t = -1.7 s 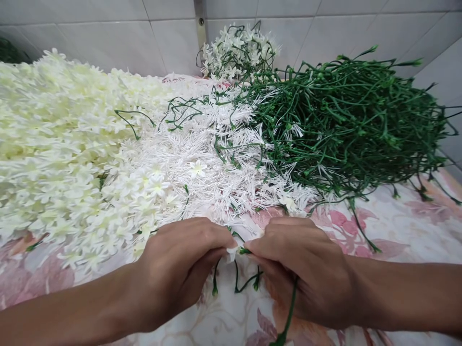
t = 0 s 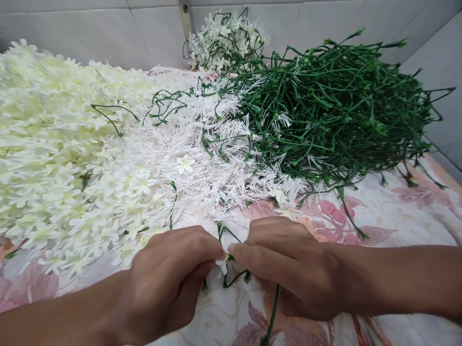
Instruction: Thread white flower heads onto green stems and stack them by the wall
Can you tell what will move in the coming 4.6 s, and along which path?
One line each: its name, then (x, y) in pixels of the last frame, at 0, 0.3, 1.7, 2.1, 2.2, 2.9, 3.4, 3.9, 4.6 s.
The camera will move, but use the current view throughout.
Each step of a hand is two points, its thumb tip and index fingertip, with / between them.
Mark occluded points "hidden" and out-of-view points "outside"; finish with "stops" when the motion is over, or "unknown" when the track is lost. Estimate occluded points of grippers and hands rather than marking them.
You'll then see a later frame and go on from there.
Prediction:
green branched stem: (276, 296) (275, 297) (277, 276) (273, 276) (272, 276) (309, 284) (307, 258) (319, 248) (308, 249)
white flower head: (223, 260) (223, 261) (221, 239) (226, 239) (225, 242) (292, 248) (298, 254) (337, 266) (326, 268)
left hand: (205, 255)/(223, 267) (206, 254)/(225, 266) (201, 239)/(215, 235) (213, 238)/(223, 244) (214, 240)/(226, 243) (186, 223)/(194, 224) (190, 240)/(201, 240) (218, 220)/(224, 212) (191, 214)/(194, 219)
right hand: (257, 261)/(247, 283) (254, 260)/(242, 278) (253, 241)/(245, 260) (259, 243)/(247, 263) (259, 244)/(246, 264) (254, 229)/(288, 246) (255, 226)/(279, 253) (281, 233)/(289, 252) (267, 240)/(284, 258)

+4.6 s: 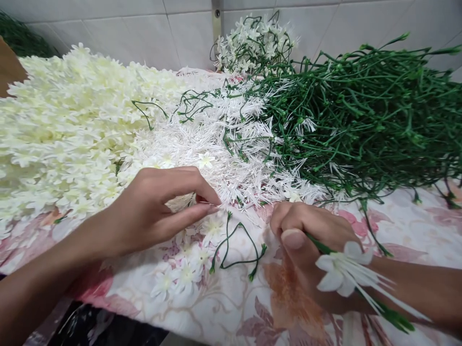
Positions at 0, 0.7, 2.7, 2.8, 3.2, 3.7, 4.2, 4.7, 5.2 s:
green branched stem: (325, 250) (300, 254) (288, 266) (287, 265) (285, 263) (286, 264) (288, 262) (282, 252) (264, 227)
white flower head: (343, 269) (309, 272) (299, 289) (298, 288) (298, 286) (296, 284) (298, 283) (247, 203) (250, 188)
white flower head: hidden hidden (194, 223) (194, 223) (194, 223) (194, 223) (193, 229) (216, 209) (207, 187)
left hand: (211, 205)/(214, 210) (209, 210)/(208, 218) (184, 221)/(178, 232) unknown
right hand: (286, 235)/(298, 258) (268, 236)/(264, 254) (260, 244)/(256, 258) (259, 244)/(256, 257) (256, 243)/(256, 257) (255, 242)/(257, 256) (257, 241)/(281, 266) (251, 224)/(270, 225) (263, 216)/(273, 216)

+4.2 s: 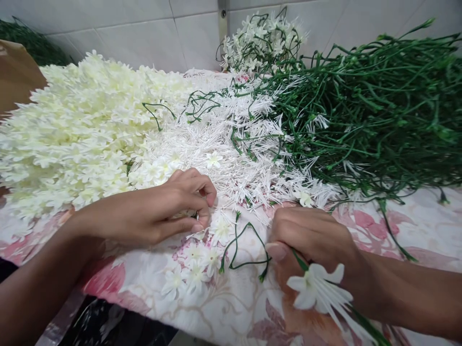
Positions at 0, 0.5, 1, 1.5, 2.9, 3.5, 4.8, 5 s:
green branched stem: (302, 264) (295, 254) (274, 228) (310, 247) (299, 245) (300, 249) (300, 254) (300, 254)
white flower head: (314, 286) (257, 203) (260, 188) (268, 196) (259, 206) (260, 208) (255, 213) (256, 213)
white flower head: (203, 229) (227, 209) (218, 186) (204, 170) (149, 145) (178, 146) (214, 189) (219, 195)
left hand: (204, 226)/(197, 234) (221, 198)/(218, 208) (216, 193)/(213, 177) (215, 175)/(200, 191) (160, 154)/(156, 158) (181, 146)/(175, 166) (205, 176)/(203, 192) (214, 183)/(210, 196)
right hand: (269, 242)/(295, 268) (262, 224)/(282, 225) (274, 216)/(284, 216) (266, 212)/(292, 232) (257, 216)/(278, 235) (256, 217)/(275, 236) (260, 216)/(283, 238) (260, 217)/(286, 239)

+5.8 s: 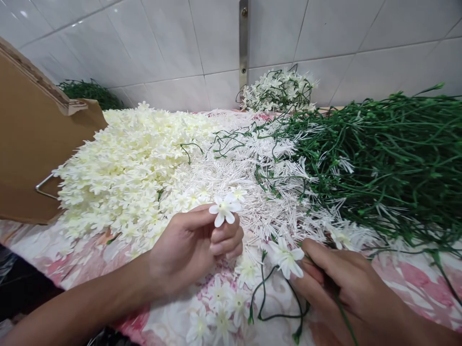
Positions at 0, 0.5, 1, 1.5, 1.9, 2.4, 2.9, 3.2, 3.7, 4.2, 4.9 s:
green branched stem: (339, 308) (344, 311) (323, 326) (298, 345) (298, 342) outside (305, 343) (306, 341) (296, 334) (346, 286) (316, 279)
white flower head: (287, 258) (287, 260) hidden hidden hidden hidden hidden hidden hidden outside (303, 324)
white flower head: (224, 210) (225, 209) (252, 245) (255, 265) (262, 271) (272, 270) (270, 268) (270, 264) (262, 262) (255, 247) (253, 239)
left hand: (230, 214)/(228, 220) (231, 209)/(218, 225) (255, 234)/(241, 253) (264, 242)/(247, 266) (266, 246)/(252, 270) (271, 253)/(255, 273) (271, 255)/(255, 274) (266, 250)/(254, 270) (272, 252)/(256, 276) (262, 236)/(248, 257) (260, 235)/(246, 249)
right hand: (291, 266)/(321, 296) (291, 261)/(318, 297) (308, 343)/(265, 303) outside/(256, 290) outside/(260, 288) outside/(273, 293) outside/(276, 298) outside/(276, 294) (313, 331)/(267, 284) (308, 248)/(326, 281) (318, 271)/(300, 237)

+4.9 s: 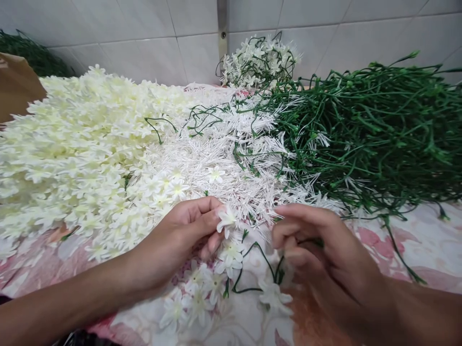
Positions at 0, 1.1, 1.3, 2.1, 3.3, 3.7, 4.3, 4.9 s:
green branched stem: (289, 252) (285, 278) (292, 276) (294, 288) (288, 285) (289, 288) stops
white flower head: (274, 296) hidden hidden (271, 339) (264, 329) (270, 335) (271, 338) (271, 339)
white flower head: (228, 219) (241, 256) (244, 257) (249, 251) (247, 242) (245, 252) (245, 257) (247, 258)
left hand: (235, 214)/(221, 230) (248, 231)/(238, 249) (245, 241)/(239, 255) (239, 248)/(245, 257) (237, 240)/(241, 248) (235, 244)/(244, 251) (235, 248)/(243, 260) (234, 250)/(244, 260)
right hand: (291, 244)/(275, 212) (267, 252)/(272, 281) (264, 256)/(263, 278) (259, 255)/(253, 271) (261, 245)/(258, 261) (266, 250)/(262, 270) (266, 255)/(261, 275) (268, 256)/(261, 275)

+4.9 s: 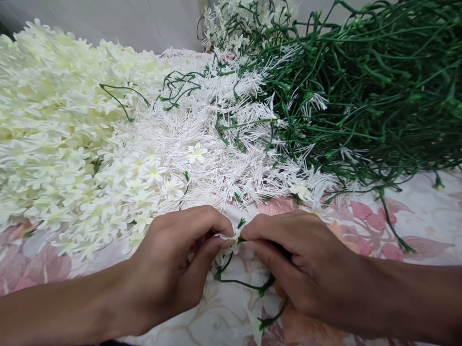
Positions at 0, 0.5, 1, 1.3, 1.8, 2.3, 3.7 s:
green branched stem: (274, 273) (275, 276) (275, 277) (276, 280) (277, 268) (276, 274) (287, 246)
white flower head: (254, 323) (255, 323) (258, 321) (259, 323) (269, 321) (269, 326) hidden
white flower head: (230, 241) (232, 241) (234, 241) (234, 243) (232, 229) (235, 244) (274, 174)
left hand: (217, 234)/(226, 244) (219, 232)/(226, 249) (222, 232)/(227, 252) (225, 234)/(228, 253) (208, 217)/(225, 210) (224, 239)/(236, 245) (237, 277)/(258, 267)
right hand: (254, 237)/(246, 257) (253, 240)/(251, 261) (251, 240)/(252, 263) (252, 243)/(261, 267) (251, 226)/(257, 250) (251, 238)/(262, 265) (263, 183)/(272, 194)

